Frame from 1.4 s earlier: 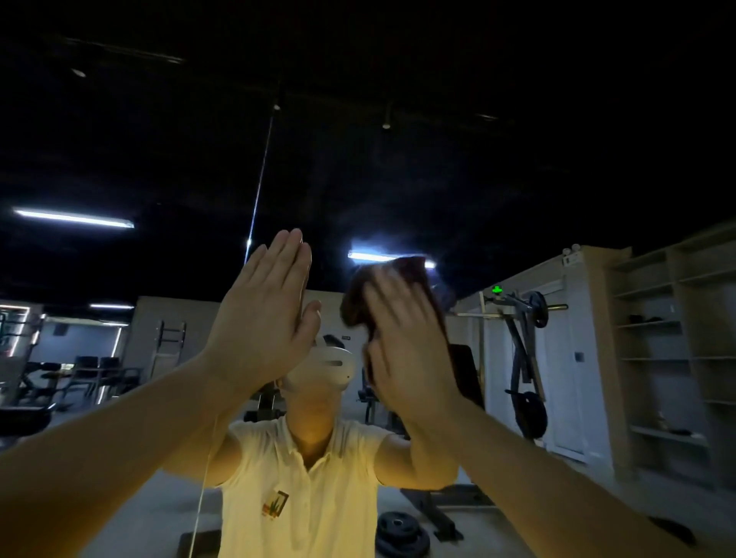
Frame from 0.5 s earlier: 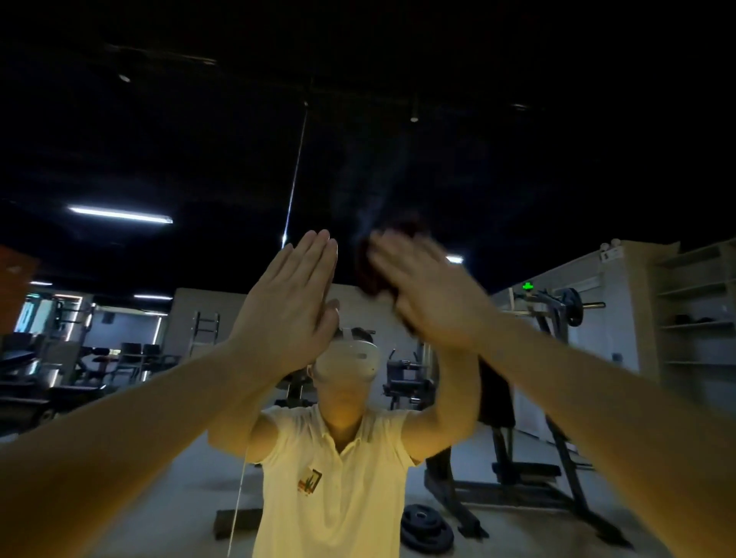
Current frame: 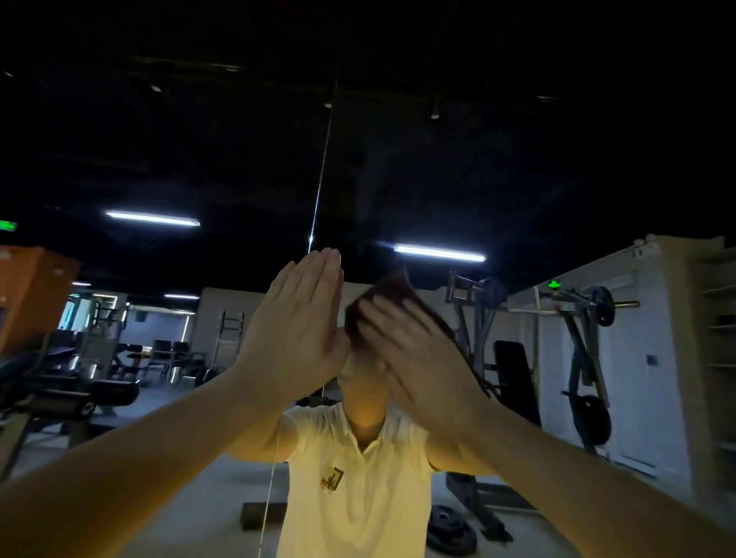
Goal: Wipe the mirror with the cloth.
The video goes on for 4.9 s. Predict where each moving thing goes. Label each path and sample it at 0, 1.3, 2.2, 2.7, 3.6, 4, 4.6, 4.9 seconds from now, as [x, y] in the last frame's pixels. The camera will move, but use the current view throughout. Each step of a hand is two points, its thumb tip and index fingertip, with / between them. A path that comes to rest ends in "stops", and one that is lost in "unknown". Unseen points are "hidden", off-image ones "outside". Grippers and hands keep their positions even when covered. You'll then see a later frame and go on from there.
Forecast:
dark brown cloth: [389, 308] [399, 390] [425, 508] [537, 534] outside outside outside outside
left hand: [344, 322]/[331, 258] [340, 462]/[330, 407] outside/[341, 529] outside outside outside outside outside
right hand: [387, 364]/[366, 323] [379, 445]/[378, 383] outside/[397, 501] outside/[521, 523] outside outside outside outside

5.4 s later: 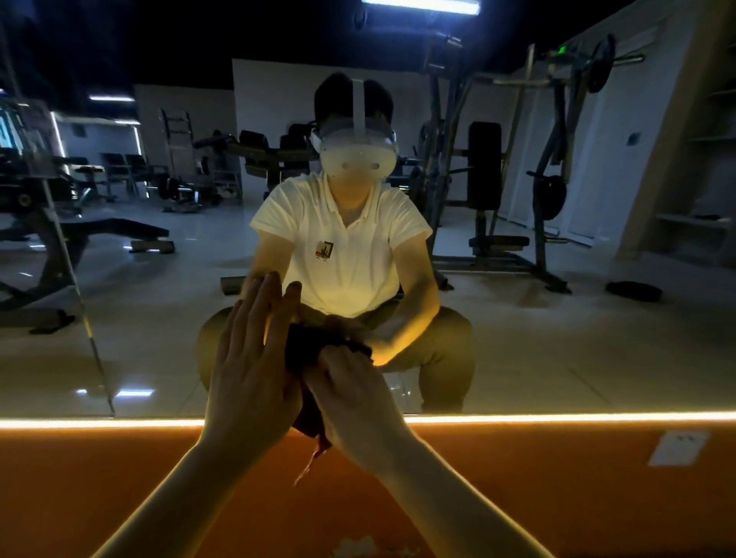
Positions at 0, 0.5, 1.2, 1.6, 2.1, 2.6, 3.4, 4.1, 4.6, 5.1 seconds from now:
dark brown cloth: [322, 359] [356, 284] [383, 66] [383, 105] [425, 115] [449, 13] outside outside outside outside
left hand: [297, 346]/[288, 283] [336, 341]/[318, 285] [382, 120]/[391, 58] [378, 154]/[389, 102] [401, 165]/[420, 124] [441, 78]/[459, 15] outside outside outside outside
right hand: [314, 390]/[308, 368] [361, 292]/[372, 263] [419, 280]/[439, 210] [423, 273]/[438, 214] [472, 88]/[488, 16] outside outside outside outside outside

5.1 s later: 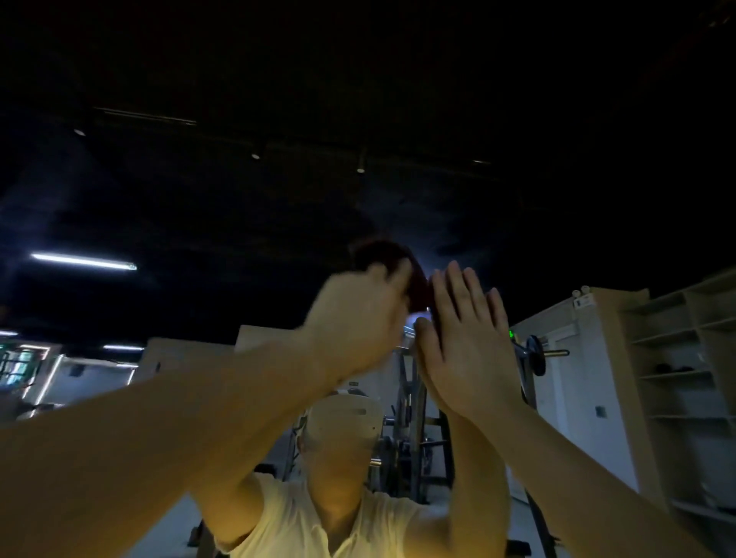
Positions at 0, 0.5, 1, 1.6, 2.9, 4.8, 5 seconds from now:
dark brown cloth: [391, 274] [357, 195] [291, 193] [375, 235] [487, 309] [453, 371] [408, 305]
left hand: [405, 291]/[403, 254] [367, 204]/[360, 168] [299, 194]/[291, 160] [382, 247]/[386, 211] [502, 335]/[506, 290] [421, 374]/[470, 344] [409, 339]/[421, 289]
right hand: [426, 313]/[440, 270] [422, 318]/[439, 274] [423, 318]/[440, 274] [432, 323]/[454, 272] [561, 346]/[583, 315] [566, 367]/[582, 330] [564, 365]/[580, 330]

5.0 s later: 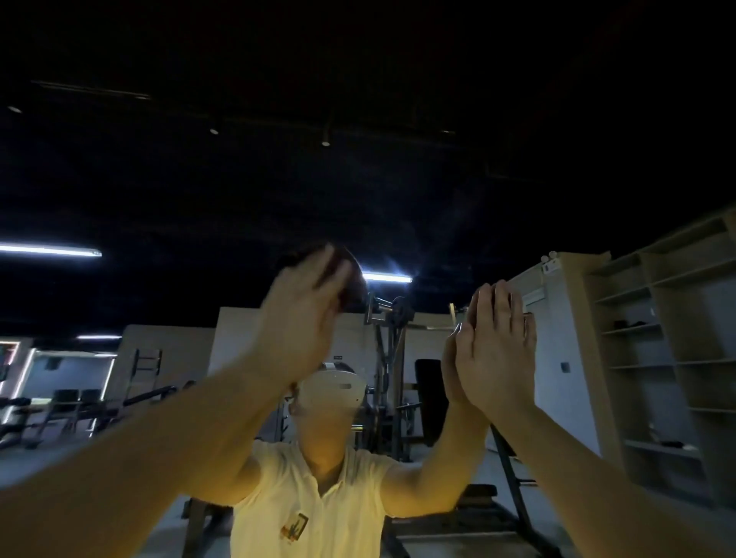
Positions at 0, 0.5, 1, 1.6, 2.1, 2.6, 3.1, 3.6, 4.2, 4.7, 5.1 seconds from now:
dark brown cloth: [331, 276] [281, 265] [289, 371] [314, 521] [312, 483] outside outside outside outside outside outside
left hand: [334, 307]/[343, 261] [290, 287]/[293, 246] [274, 400]/[307, 351] outside/[335, 502] [338, 533]/[327, 466] outside outside outside outside outside outside
right hand: [470, 321]/[490, 290] [399, 382]/[413, 332] [390, 397]/[408, 342] [393, 414]/[406, 355] outside/[417, 506] outside outside outside outside outside outside

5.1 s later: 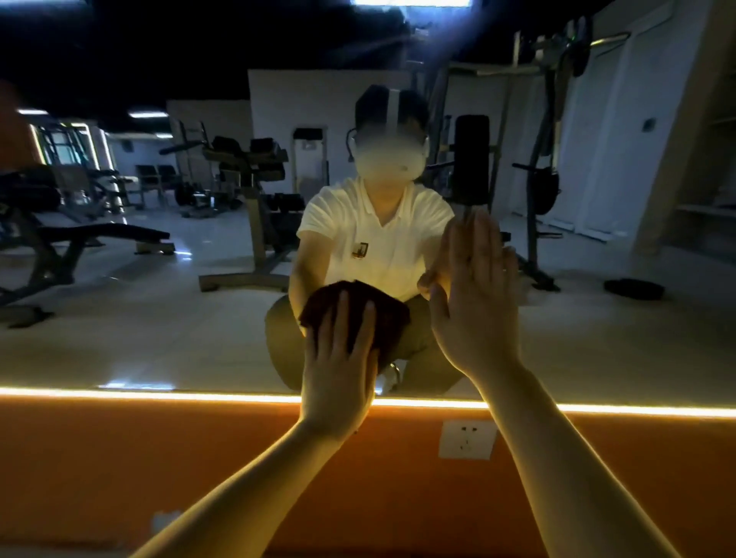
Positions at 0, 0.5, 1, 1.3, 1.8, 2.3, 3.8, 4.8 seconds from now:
dark brown cloth: [354, 320] [369, 292] [437, 292] [380, 65] outside outside outside outside
left hand: [374, 349]/[360, 300] [386, 319]/[380, 271] [445, 325]/[458, 280] [409, 87]/[383, 21] outside outside outside outside
right hand: [437, 279]/[466, 222] [444, 285]/[466, 227] [497, 246]/[490, 190] [539, 60]/outside outside outside outside outside

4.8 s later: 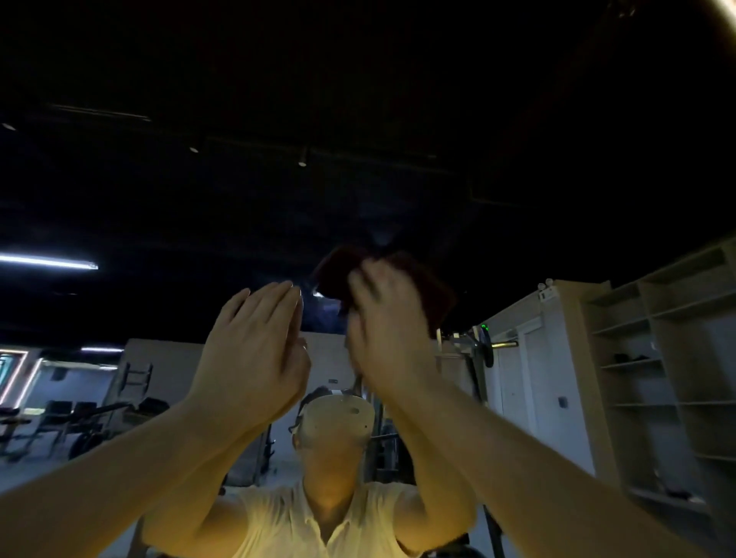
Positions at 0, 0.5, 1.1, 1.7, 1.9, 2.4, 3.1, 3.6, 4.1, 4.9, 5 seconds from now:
dark brown cloth: [385, 288] [373, 271] [440, 355] [396, 432] [388, 556] [359, 477] [383, 496] outside outside outside outside
left hand: [298, 341]/[290, 296] [294, 345]/[288, 302] [333, 383]/[324, 332] [312, 424]/[316, 373] [312, 470]/[315, 421] [277, 525]/[284, 491] outside outside outside outside outside
right hand: [358, 310]/[363, 271] [342, 282]/[346, 250] [396, 374]/[409, 329] [358, 469]/[358, 415] outside/[367, 548] [331, 532]/[322, 470] [349, 535]/[350, 468] outside outside outside outside

